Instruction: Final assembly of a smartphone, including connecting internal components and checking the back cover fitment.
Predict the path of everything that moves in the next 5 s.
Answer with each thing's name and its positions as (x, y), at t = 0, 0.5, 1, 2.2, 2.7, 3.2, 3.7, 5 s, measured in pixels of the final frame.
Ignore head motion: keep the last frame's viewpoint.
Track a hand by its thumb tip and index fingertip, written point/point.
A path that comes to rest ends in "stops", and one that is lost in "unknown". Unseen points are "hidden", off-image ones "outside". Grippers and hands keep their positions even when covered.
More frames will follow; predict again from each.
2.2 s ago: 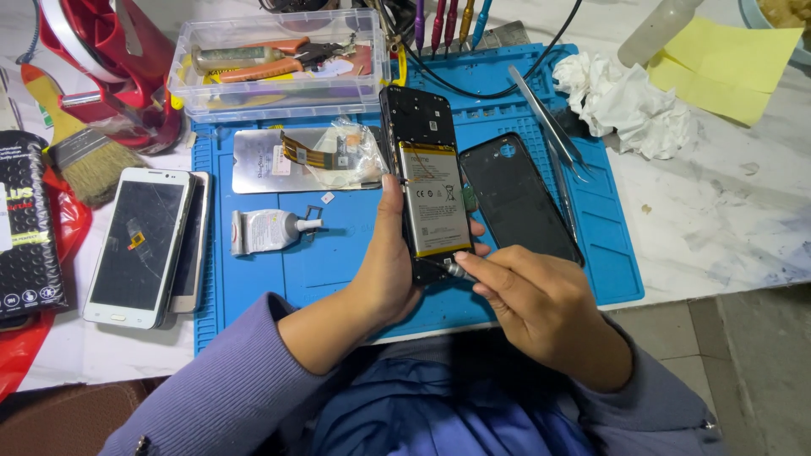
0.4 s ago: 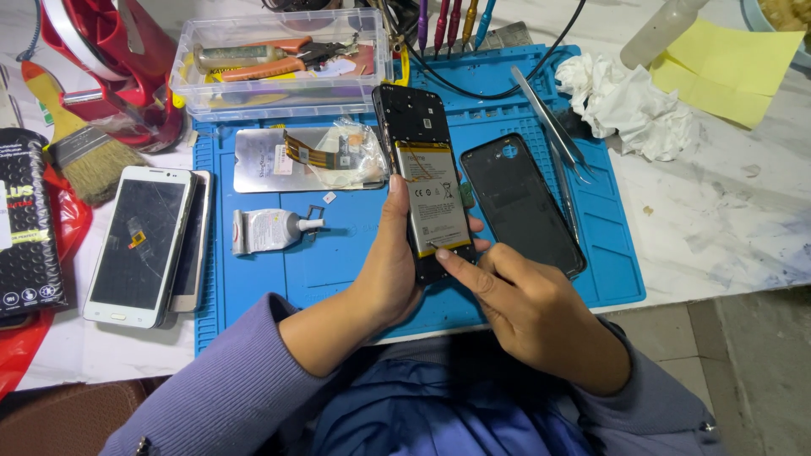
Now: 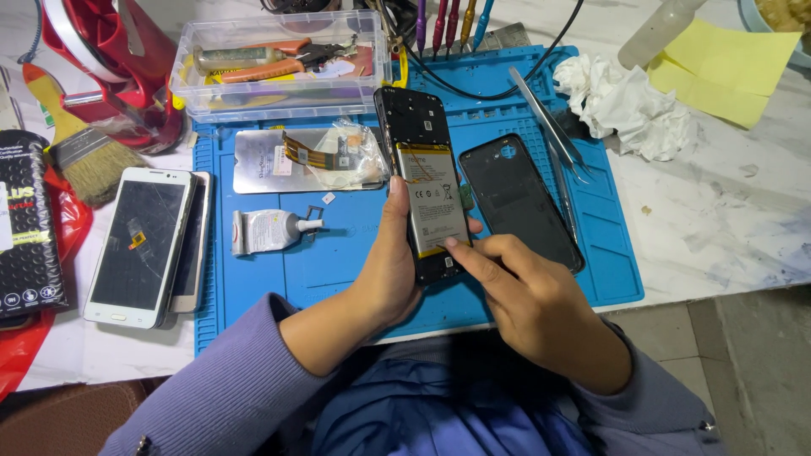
opened black smartphone with exposed battery: (424, 186) (409, 176) (396, 168) (416, 180) (421, 185) stops
small silver precision screwdriver: (466, 253) (542, 219) (570, 272) (554, 268) (476, 275) (458, 273) (456, 272) (463, 270)
left hand: (389, 181)/(459, 182) (374, 177)/(444, 160) (362, 168)/(430, 153) (384, 180)/(451, 169) (384, 186)/(460, 191) (387, 186)/(460, 186) stops
right hand: (486, 269)/(452, 242) (554, 231)/(541, 202) (606, 285)/(580, 270) (579, 281)/(558, 259) (491, 288)/(474, 265) (474, 285)/(456, 262) (472, 283)/(454, 261) (477, 284)/(455, 254)

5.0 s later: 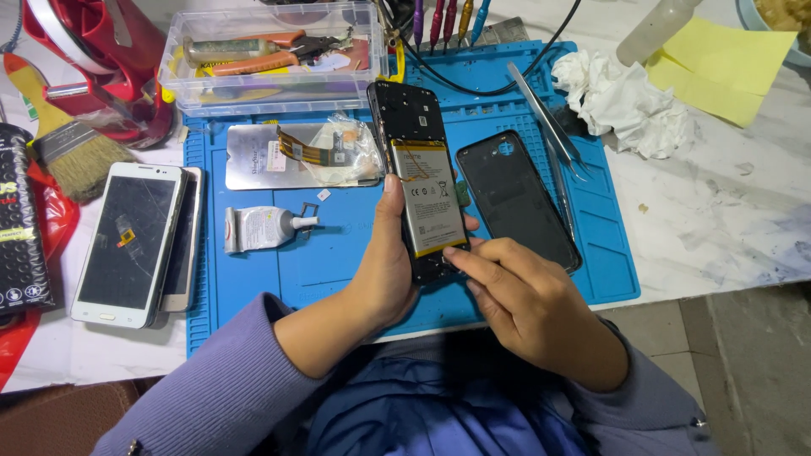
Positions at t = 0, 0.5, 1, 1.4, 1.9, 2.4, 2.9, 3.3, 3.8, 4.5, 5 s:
opened black smartphone with exposed battery: (419, 184) (420, 184) (412, 180) (415, 175) (385, 146) (369, 128) (356, 136) (345, 145) (348, 147) (380, 162) (384, 165)
small silver precision screwdriver: (461, 270) (505, 234) (526, 234) (545, 235) (509, 243) (509, 232) (480, 207) (470, 204) (484, 212) (478, 274) (444, 288)
left hand: (384, 181)/(456, 181) (388, 179)/(455, 179) (377, 177)/(444, 166) (364, 172)/(467, 156) (337, 169)/(439, 130) (308, 150)/(433, 113) (306, 159)/(399, 108) (295, 163)/(387, 110) (298, 160)/(391, 115) (331, 177)/(420, 142) (328, 173)/(427, 144)
right hand: (475, 283)/(453, 253) (502, 246)/(487, 216) (522, 232)/(511, 218) (554, 247)/(534, 212) (539, 256)/(504, 229) (545, 249)/(507, 221) (498, 227)/(474, 194) (481, 217)/(463, 195) (497, 231)/(476, 200) (485, 279)/(464, 256) (455, 291)/(428, 268)

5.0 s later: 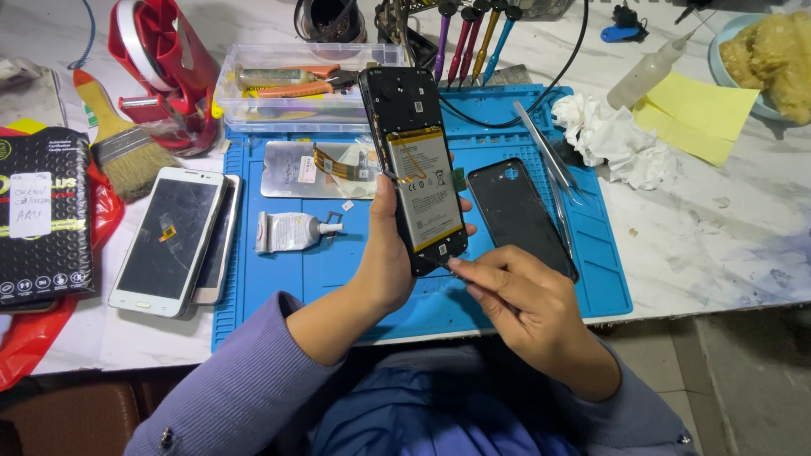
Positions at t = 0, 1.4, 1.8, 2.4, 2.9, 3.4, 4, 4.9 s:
small silver precision screwdriver: (464, 276) (461, 275) (527, 223) (565, 240) (518, 239) (517, 255) (465, 259) (452, 273)
left hand: (371, 174)/(449, 159) (391, 180)/(465, 183) (393, 180)/(459, 180) (397, 182)/(463, 180) (398, 185)/(462, 182) (390, 181)/(461, 179) (386, 187)/(461, 200) (391, 185)/(453, 190)
right hand: (473, 280)/(450, 259) (443, 265)/(436, 262) (522, 225)/(525, 221) (565, 246)/(560, 235) (528, 236)/(520, 237) (478, 250)/(475, 251) (425, 255)/(422, 253) (430, 254)/(427, 260)

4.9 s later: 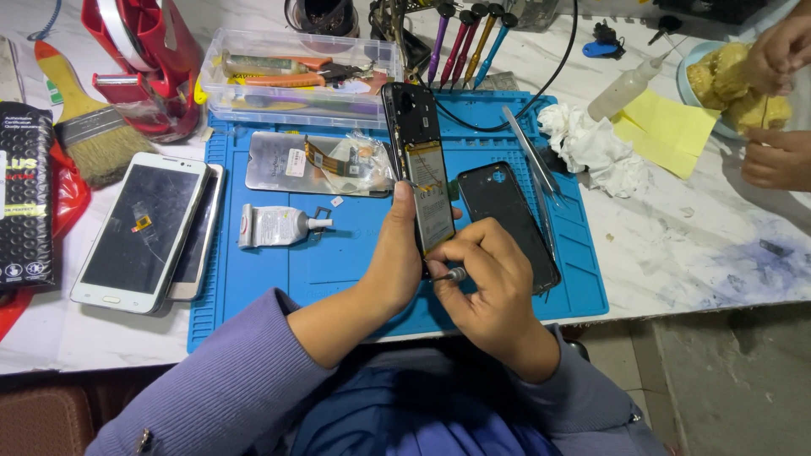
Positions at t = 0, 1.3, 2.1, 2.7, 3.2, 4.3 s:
small silver precision screwdriver: (456, 274) (455, 271) (468, 256) (477, 253) (464, 255) (466, 255)
right hand: (434, 254)/(431, 260) (441, 254)/(439, 259) (445, 249)/(447, 238) (507, 245)/(482, 239) (499, 243)/(468, 239) (514, 242)/(468, 240)

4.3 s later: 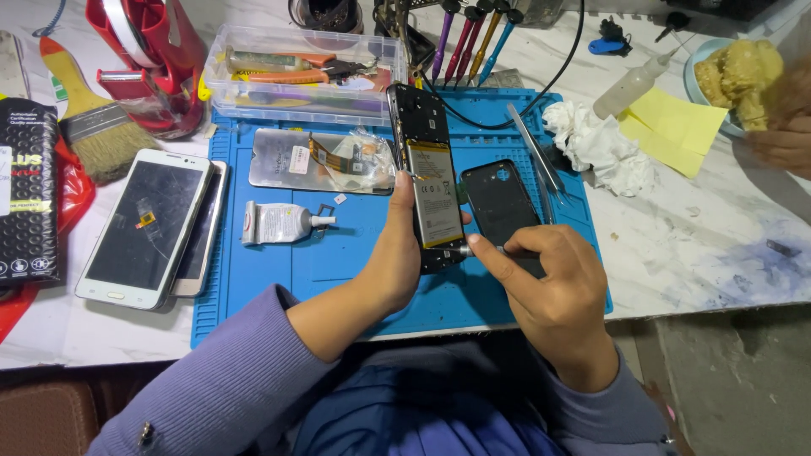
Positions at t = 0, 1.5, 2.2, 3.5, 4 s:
small silver precision screwdriver: (469, 251) (467, 253) (480, 262) (472, 255) (515, 223)
right hand: (518, 238)/(471, 236) (499, 250)/(466, 242) (483, 255)/(439, 247) (473, 261)/(442, 230) (509, 223)/(510, 218)

